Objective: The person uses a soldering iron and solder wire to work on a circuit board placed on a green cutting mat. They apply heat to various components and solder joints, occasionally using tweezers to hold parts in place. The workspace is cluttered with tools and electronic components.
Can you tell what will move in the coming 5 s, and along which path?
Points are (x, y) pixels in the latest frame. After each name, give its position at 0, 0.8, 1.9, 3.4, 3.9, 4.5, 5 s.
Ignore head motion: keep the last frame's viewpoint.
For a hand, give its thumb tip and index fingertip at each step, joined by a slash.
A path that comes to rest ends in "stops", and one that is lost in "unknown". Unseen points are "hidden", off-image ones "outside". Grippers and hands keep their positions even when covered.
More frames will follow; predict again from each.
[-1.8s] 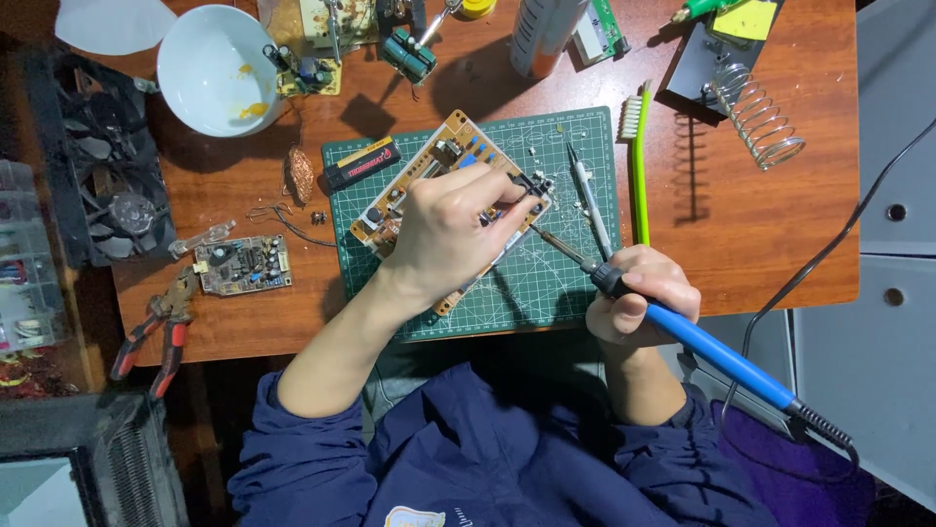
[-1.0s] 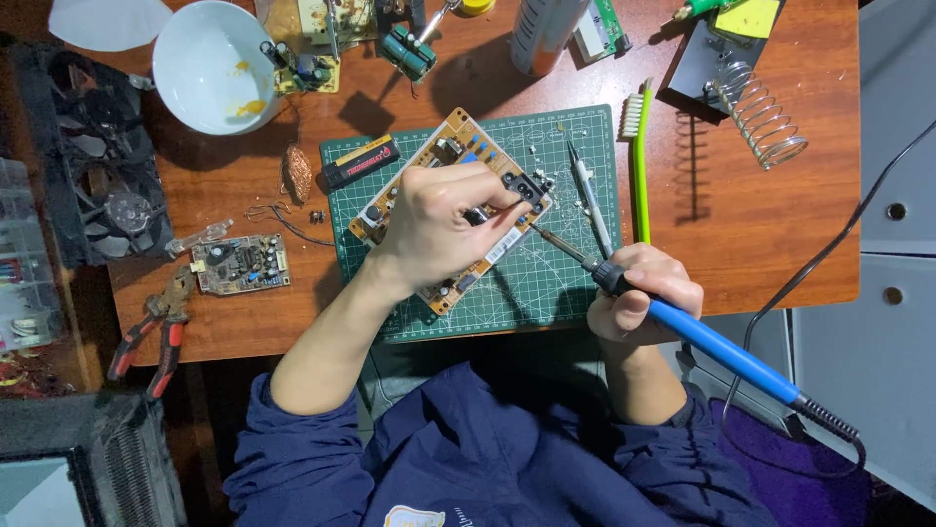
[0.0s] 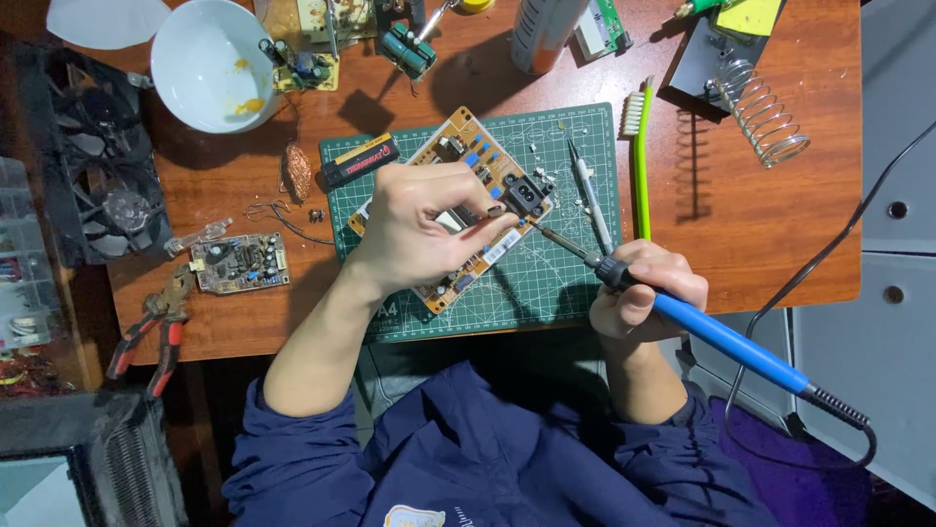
blue soldering iron: (693, 321) (699, 317) (704, 314) (702, 317) (699, 317) (663, 345) (656, 345)
black tweezers: (486, 218) (460, 234) (480, 264) (493, 253) (491, 247) (461, 205) (469, 193)
left hand: (502, 210)/(498, 225) (451, 239)/(446, 233) (454, 275)/(466, 264) (469, 268)/(494, 253) (466, 273)/(484, 254) (487, 239)/(445, 235) (486, 228)/(460, 197)
right hand: (640, 295)/(637, 276) (650, 294)/(643, 273) (663, 293)/(653, 272) (654, 292)/(644, 270) (645, 294)/(638, 276) (604, 311)/(606, 292) (601, 302)/(609, 285)

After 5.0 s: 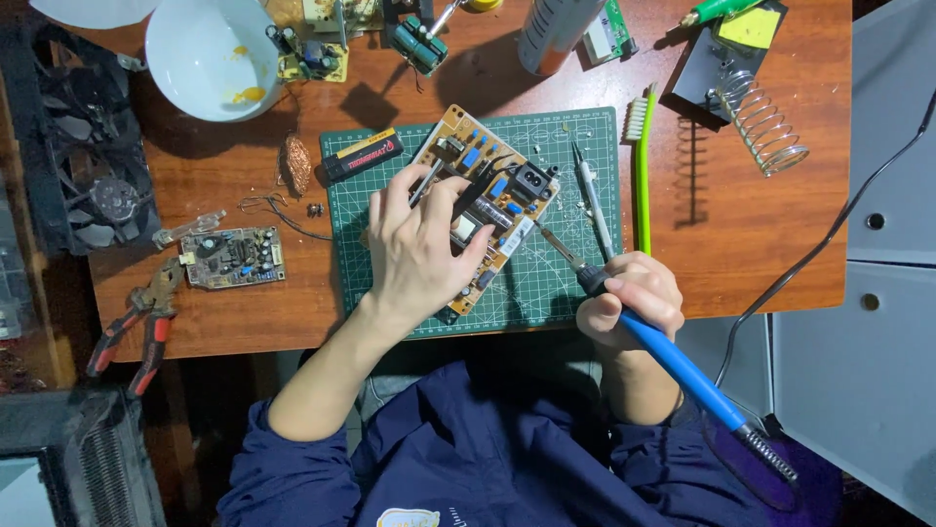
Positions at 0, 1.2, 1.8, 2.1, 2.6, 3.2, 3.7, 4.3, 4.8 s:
blue soldering iron: (658, 347) (629, 342) (626, 338) (627, 337) (631, 333) (645, 324) (647, 327) (648, 322) (648, 334)
right hand: (604, 304)/(612, 287) (570, 289)/(580, 282) (570, 285)/(577, 279) (570, 282)/(576, 278) (572, 277)/(580, 272) (583, 270)/(597, 266) (583, 269)/(595, 268) (588, 261)/(601, 264) (589, 276)/(598, 277)

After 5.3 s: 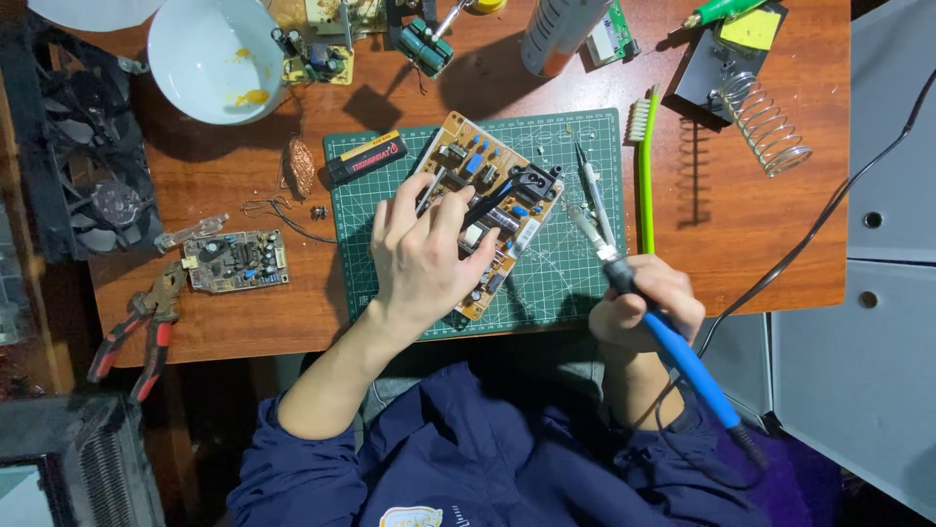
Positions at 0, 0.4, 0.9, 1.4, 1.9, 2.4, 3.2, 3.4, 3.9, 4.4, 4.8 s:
blue soldering iron: (664, 335) (695, 312) (715, 310) (659, 341) (638, 350) (655, 328) (691, 311) (684, 315) (642, 355) (623, 344) (617, 340)
right hand: (633, 299)/(645, 280) (613, 282)/(650, 262) (611, 281)/(619, 260) (573, 296)/(594, 284) (586, 312)/(599, 295) (606, 300)/(629, 285) (638, 294)/(650, 275) (630, 291)/(647, 264) (576, 312)/(588, 297) (563, 298)/(575, 284) (557, 292)/(572, 279)

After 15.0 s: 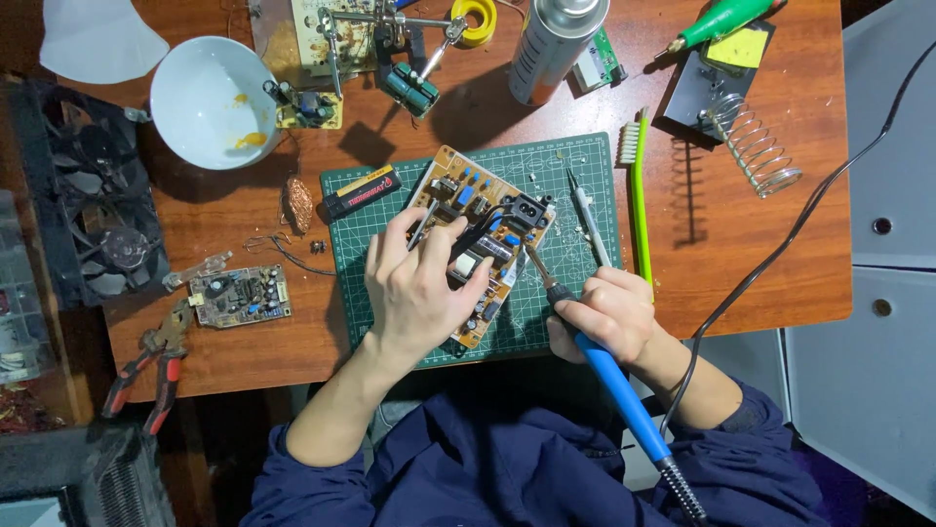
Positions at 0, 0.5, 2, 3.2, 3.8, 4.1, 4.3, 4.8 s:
blue soldering iron: (607, 370) (614, 372) (609, 374) (684, 379) (697, 354) (705, 350) (707, 348) (713, 346)
large orange circuit board: (453, 252) (452, 252) (453, 251) (451, 240) (448, 224) (447, 214) (446, 210) (448, 206)
black tweezers: (474, 233) (473, 233) (474, 232) (461, 193) (464, 184) (456, 187) (458, 187) (468, 196)
left hand: (489, 258)/(461, 238) (490, 257)/(460, 238) (491, 257)/(459, 251) (469, 247)/(435, 239) (465, 243)/(433, 229) (463, 236)/(433, 226) (460, 235)/(433, 224) (439, 226)/(447, 219)
right hand: (551, 319)/(552, 312) (557, 321)/(558, 313) (555, 322)/(552, 314) (612, 334)/(619, 317) (622, 309)/(628, 297) (631, 312)/(638, 301) (635, 308)/(642, 299) (635, 303)/(644, 293)

